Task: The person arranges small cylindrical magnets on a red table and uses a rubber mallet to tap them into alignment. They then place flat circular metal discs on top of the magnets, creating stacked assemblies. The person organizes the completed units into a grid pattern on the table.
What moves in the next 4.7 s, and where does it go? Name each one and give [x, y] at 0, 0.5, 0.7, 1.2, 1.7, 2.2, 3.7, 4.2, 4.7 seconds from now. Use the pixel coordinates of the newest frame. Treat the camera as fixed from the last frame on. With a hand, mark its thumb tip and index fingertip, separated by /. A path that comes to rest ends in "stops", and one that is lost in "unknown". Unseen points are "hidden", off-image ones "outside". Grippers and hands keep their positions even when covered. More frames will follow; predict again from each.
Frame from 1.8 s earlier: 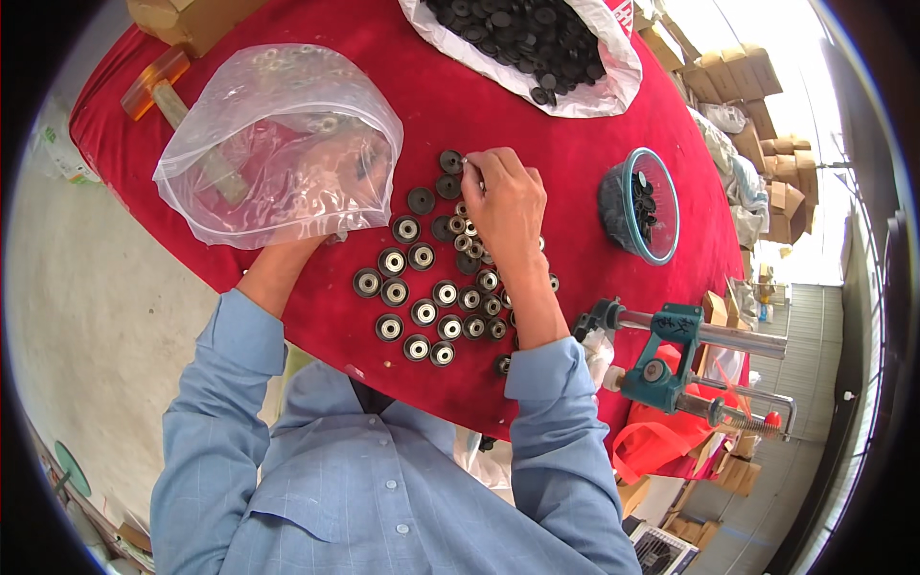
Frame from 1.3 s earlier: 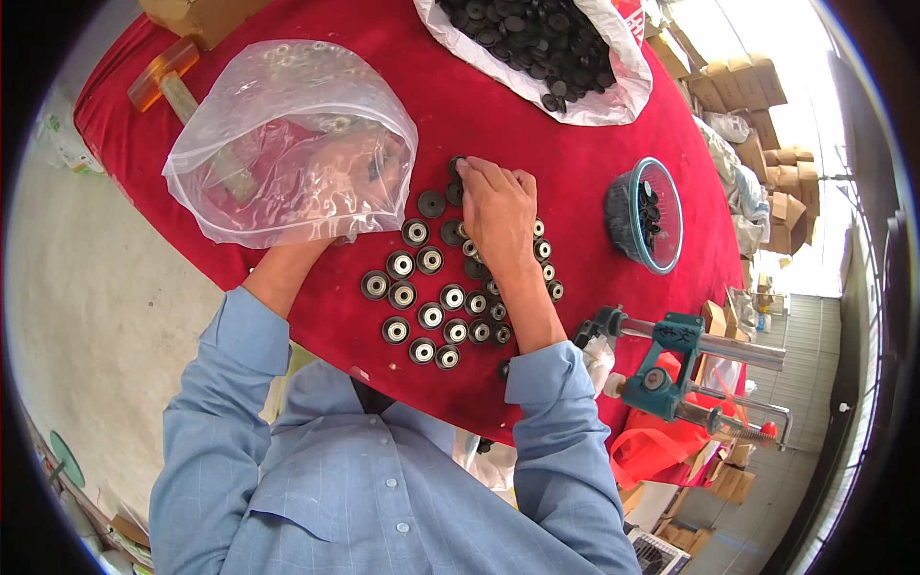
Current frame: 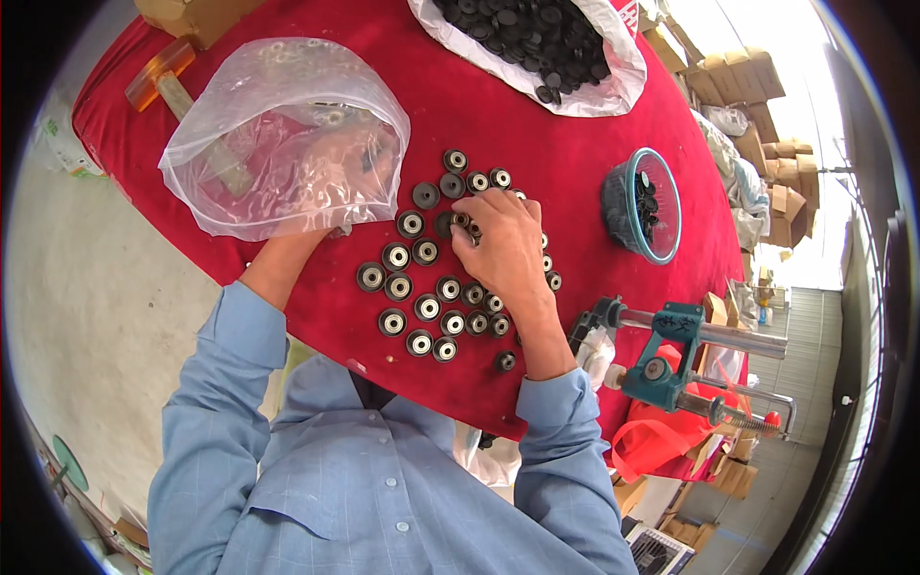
right hand: [458, 227]/[461, 209] [456, 200]/[453, 186] [468, 211]/[454, 185] [465, 208]/[473, 200] [430, 204]/[431, 191] [434, 212]/[425, 188] [465, 239]/[465, 224] [454, 229]/[451, 210] [505, 228]/[499, 205]

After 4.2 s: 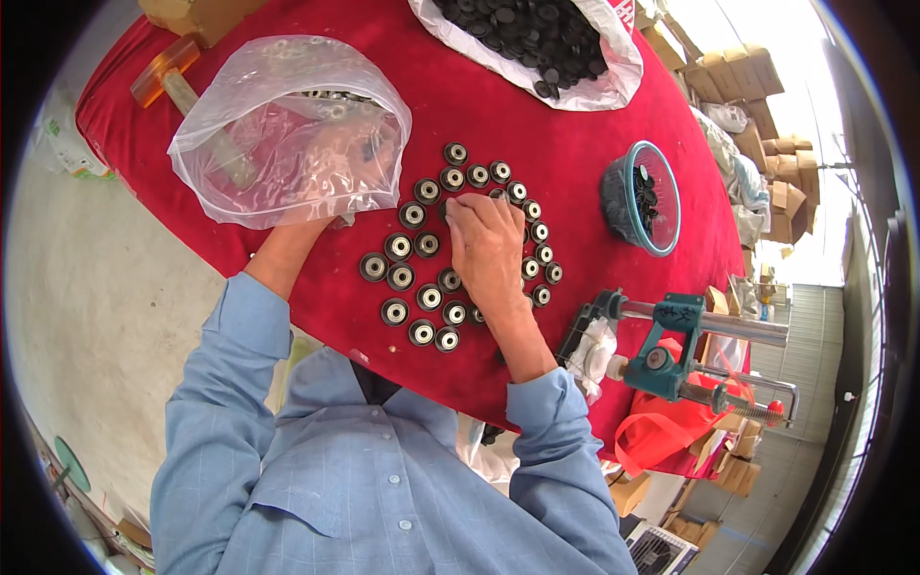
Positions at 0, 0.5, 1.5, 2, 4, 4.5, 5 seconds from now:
right hand: [455, 222]/[451, 203] [505, 221]/[499, 198] [510, 238]/[498, 214] [500, 225]/[504, 214] [487, 220]/[496, 195] [535, 234]/[540, 214] [513, 244]/[515, 233]

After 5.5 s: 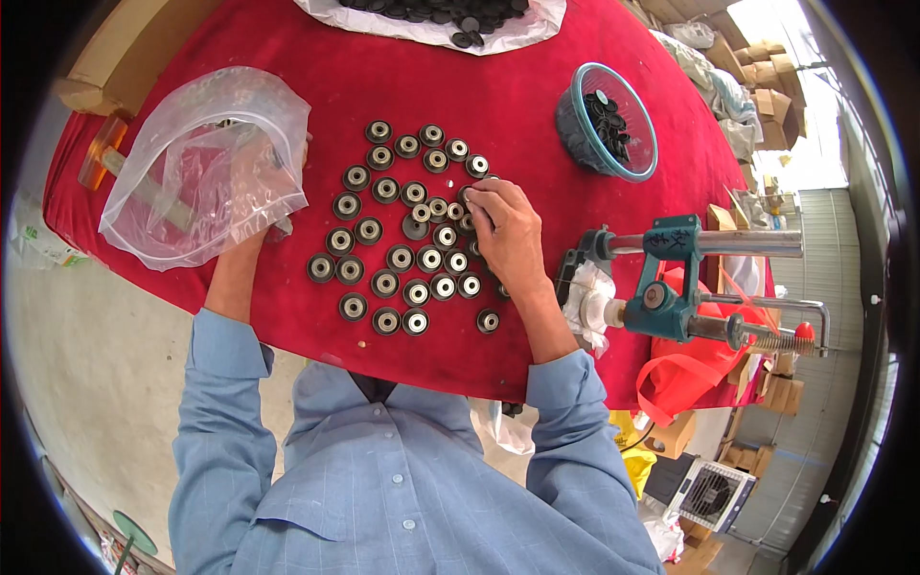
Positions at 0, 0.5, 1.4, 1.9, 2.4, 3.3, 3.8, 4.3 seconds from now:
small silver metal ring: [420, 213] [420, 213] [414, 227] stops
right hand: [473, 208]/[470, 192] [475, 224]/[468, 196] [422, 241]/[416, 224] [460, 242]/[449, 211] [462, 242]/[443, 212] [454, 221]/[456, 197] [515, 224]/[506, 207] [477, 250]/[473, 210]

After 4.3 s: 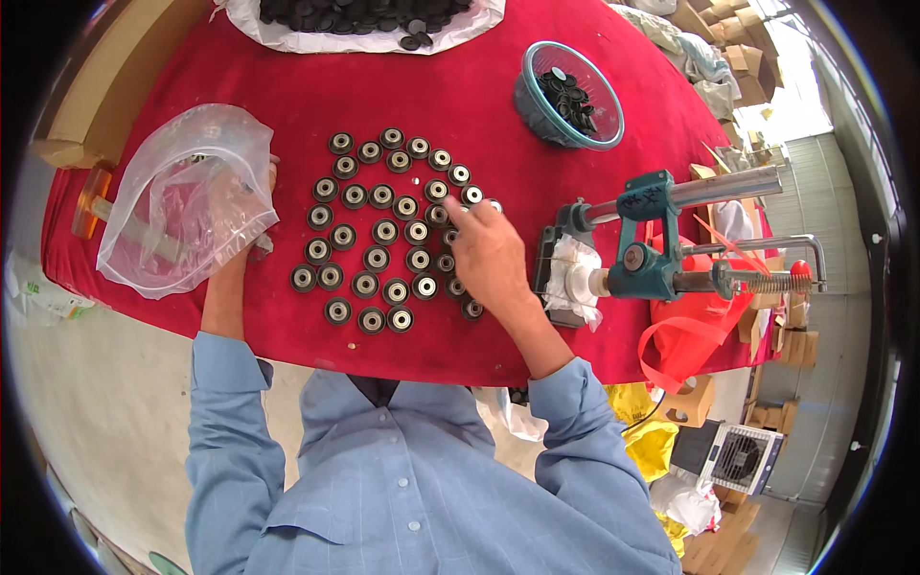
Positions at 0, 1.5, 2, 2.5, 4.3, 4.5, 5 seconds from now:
clear plastic bag of metal rings: [188, 198] [182, 193] [175, 211] [162, 94] [161, 118] stops
left hand: [264, 167]/[265, 162] [268, 172]/[266, 162] [232, 250]/[232, 241] [72, 118]/[81, 136] [386, 321]/[361, 221] [392, 306]/[362, 215] [320, 324]/[302, 310]
right hand: [454, 241]/[444, 202] [453, 322]/[449, 316] [260, 201]/[258, 139] [468, 301]/[509, 251] [428, 324]/[483, 250] [413, 286]/[465, 221] [397, 344]/[396, 325]

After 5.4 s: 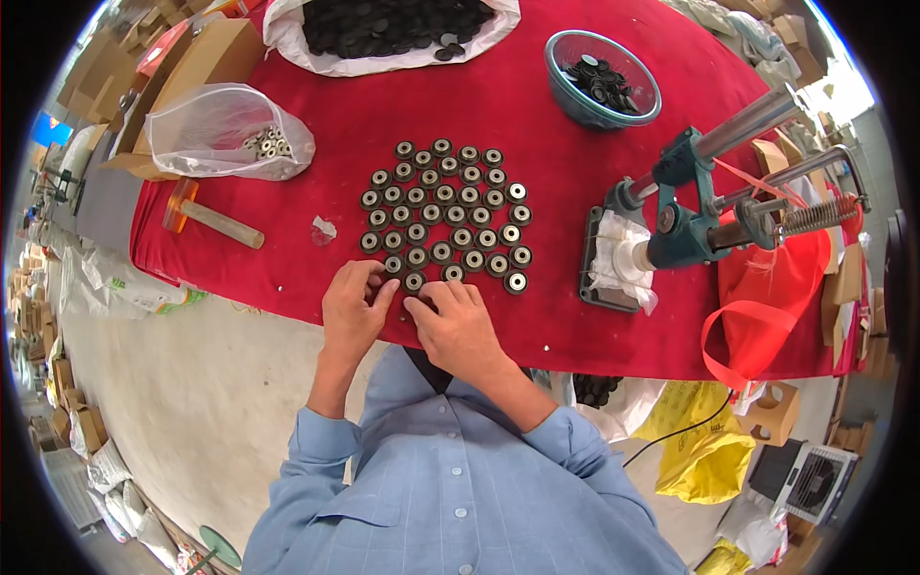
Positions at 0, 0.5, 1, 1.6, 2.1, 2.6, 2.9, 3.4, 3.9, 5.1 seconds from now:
orange mallet with wooden handle: [207, 217] [208, 217] [194, 238] [460, 281] [575, 243] [551, 254] [563, 278] [557, 299] [561, 298] [561, 334]
left hand: [391, 280]/[381, 271] [229, 212]/[207, 226] [197, 225]/[202, 225] [463, 343]/[461, 289] [520, 330]/[528, 257] [408, 240]/[397, 179] [404, 209]/[388, 153] [408, 208]/[396, 155] [425, 256]/[410, 173] [422, 270]/[417, 183]
right hand: [423, 316]/[414, 299] [441, 290]/[437, 268] [455, 310]/[448, 286] [471, 358]/[488, 287] [562, 291]/[587, 257] [542, 310]/[574, 268] [549, 334]/[582, 292] [550, 325]/[581, 283] [554, 319]/[583, 279] [560, 369]/[583, 320]

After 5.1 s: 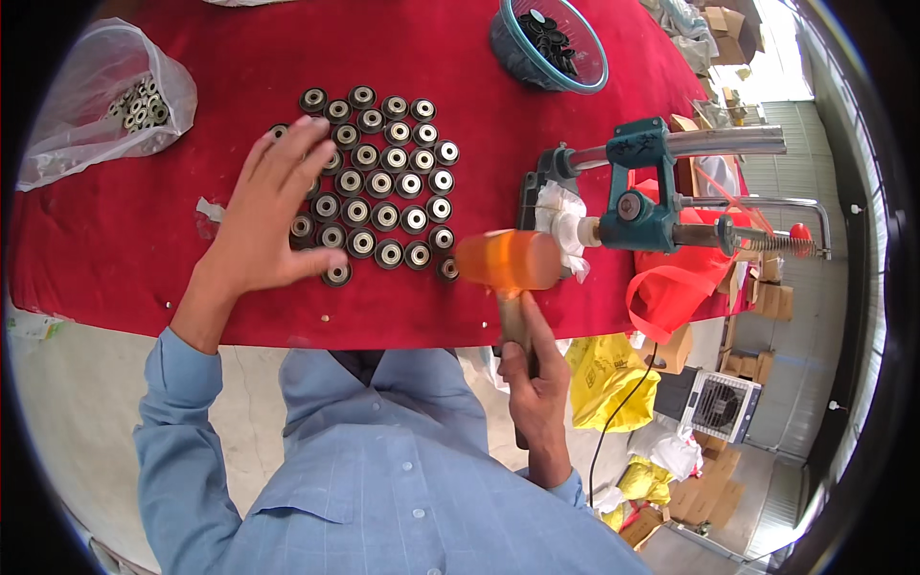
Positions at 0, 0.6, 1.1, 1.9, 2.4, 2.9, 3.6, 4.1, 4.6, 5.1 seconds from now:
orange mallet with wooden handle: [513, 316] [505, 260] [499, 224] [480, 144] [485, 168] [483, 195] [471, 267] [479, 301] [462, 307] [481, 245]
left hand: [337, 251]/[332, 142] [344, 268]/[342, 165] [346, 266]/[327, 153] [347, 268]/[332, 151] [352, 267]/[330, 154] [347, 263]/[329, 150] [344, 262]/[330, 151] [343, 262]/[331, 149] [345, 266]/[332, 152] [348, 267]/[333, 153]
right hand: [507, 347]/[526, 295] [501, 295]/[513, 241] [497, 251]/[509, 199] [485, 168]/[495, 115] [489, 196]/[495, 144] [493, 234]/[500, 183] [482, 299]/[485, 247] [485, 332]/[483, 281] [474, 339]/[468, 281] [479, 290]/[484, 231]

